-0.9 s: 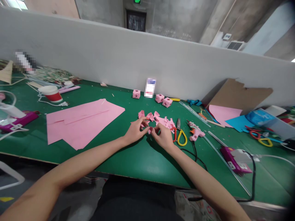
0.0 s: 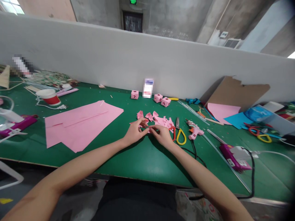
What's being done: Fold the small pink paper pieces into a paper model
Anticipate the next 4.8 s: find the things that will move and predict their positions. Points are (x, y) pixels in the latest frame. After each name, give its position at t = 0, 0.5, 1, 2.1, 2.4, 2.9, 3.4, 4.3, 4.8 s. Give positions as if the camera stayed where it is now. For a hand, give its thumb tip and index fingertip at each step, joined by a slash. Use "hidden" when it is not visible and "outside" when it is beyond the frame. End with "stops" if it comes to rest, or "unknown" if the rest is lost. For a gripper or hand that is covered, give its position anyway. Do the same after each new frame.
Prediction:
right hand: (150, 129)/(148, 129) (151, 132)/(149, 133) (150, 131)/(150, 133) (150, 129)/(151, 132) stops

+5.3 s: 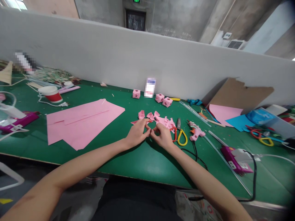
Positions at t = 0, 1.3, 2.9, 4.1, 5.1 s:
small folded pink paper piece: hidden hidden hidden (158, 124) (150, 125)
left hand: (150, 129)/(151, 123) (148, 127)/(150, 122) (148, 127)/(148, 116) (142, 126)/(144, 117) (140, 127)/(146, 117)
right hand: (152, 131)/(155, 133) (152, 129)/(153, 132) (169, 177)/(166, 165) (159, 123)/(158, 124) (154, 126)/(153, 126)

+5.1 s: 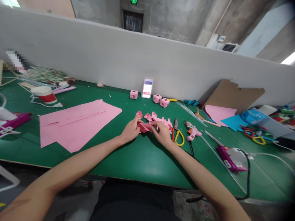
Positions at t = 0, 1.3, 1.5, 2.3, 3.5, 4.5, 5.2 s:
left hand: (137, 127)/(143, 117) (144, 124)/(142, 115) (145, 125)/(142, 115) (149, 130)/(146, 120) (149, 131)/(147, 121) stops
right hand: (151, 127)/(150, 126) (149, 133)/(146, 123) (146, 134)/(146, 121) (149, 128)/(150, 128) stops

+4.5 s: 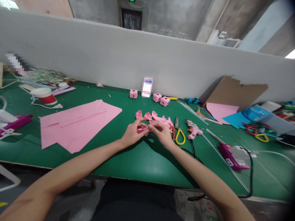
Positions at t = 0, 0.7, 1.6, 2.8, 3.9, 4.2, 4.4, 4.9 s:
left hand: (149, 130)/(147, 120) (148, 130)/(147, 121) (149, 131)/(148, 120) (149, 126)/(142, 115) (148, 126)/(142, 116) (148, 125)/(142, 115) (148, 127)/(143, 116) (148, 128)/(144, 118)
right hand: (150, 126)/(148, 127) (149, 127)/(148, 128) (149, 127)/(148, 127) (149, 127)/(151, 129) (152, 124)/(154, 129) (159, 119)/(154, 126) (151, 125)/(151, 127) (149, 128)/(150, 130)

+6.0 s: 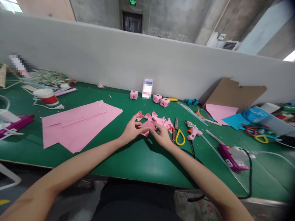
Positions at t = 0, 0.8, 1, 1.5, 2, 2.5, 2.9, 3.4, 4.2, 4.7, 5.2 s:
left hand: (149, 128)/(143, 117) (149, 128)/(143, 117) (149, 127)/(143, 117) (149, 126)/(143, 117) (148, 127)/(143, 114) (148, 127)/(144, 117) (148, 128)/(145, 120) (147, 128)/(144, 119) (144, 125)/(142, 115) (143, 123)/(140, 116) (143, 118)/(143, 117)
right hand: (150, 128)/(153, 132) (150, 127)/(151, 130) (151, 127)/(152, 130) (152, 126)/(154, 130) (153, 125)/(155, 129) (151, 128)/(150, 128) (152, 128)/(153, 129) (155, 123)/(154, 123) (151, 127)/(153, 130) (152, 126)/(153, 129) (153, 125)/(152, 126)

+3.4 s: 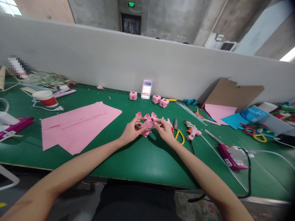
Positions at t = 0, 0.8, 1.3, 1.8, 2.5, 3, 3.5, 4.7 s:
small folded pink paper piece: (148, 125) (148, 125) (148, 124) (147, 122) (145, 127) (146, 127) (144, 129) (148, 129)
left hand: (146, 128)/(144, 120) (143, 126)/(141, 116) (142, 124)/(139, 116) (143, 118)/(142, 118) (146, 123)/(144, 122) (146, 126)/(144, 122) (145, 124)/(142, 121) (145, 126)/(146, 123)
right hand: (155, 123)/(153, 124) (150, 127)/(152, 131) (151, 126)/(153, 130) (152, 126)/(152, 126) (148, 130)/(147, 128) (148, 131)/(148, 126) (144, 137)/(143, 130) (146, 131)/(150, 126)

